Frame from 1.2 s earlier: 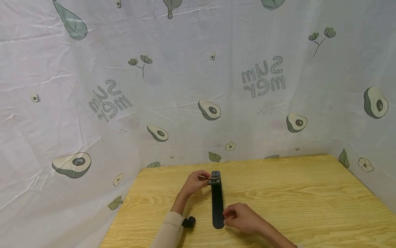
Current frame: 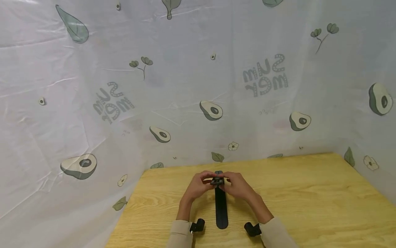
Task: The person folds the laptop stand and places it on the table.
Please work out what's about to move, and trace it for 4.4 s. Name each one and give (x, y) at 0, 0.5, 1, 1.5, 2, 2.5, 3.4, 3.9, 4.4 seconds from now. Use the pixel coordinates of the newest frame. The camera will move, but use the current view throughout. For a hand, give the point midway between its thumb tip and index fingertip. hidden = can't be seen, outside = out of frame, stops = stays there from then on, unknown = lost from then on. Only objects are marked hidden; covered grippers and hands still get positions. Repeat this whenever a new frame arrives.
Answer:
left hand: (212, 180) (211, 181) (211, 180) (212, 180) (211, 181) (211, 183) (212, 188) (212, 192) (212, 195)
right hand: (214, 181) (215, 180) (216, 180) (217, 180) (217, 181) (217, 182) (218, 186) (219, 189) (220, 193)

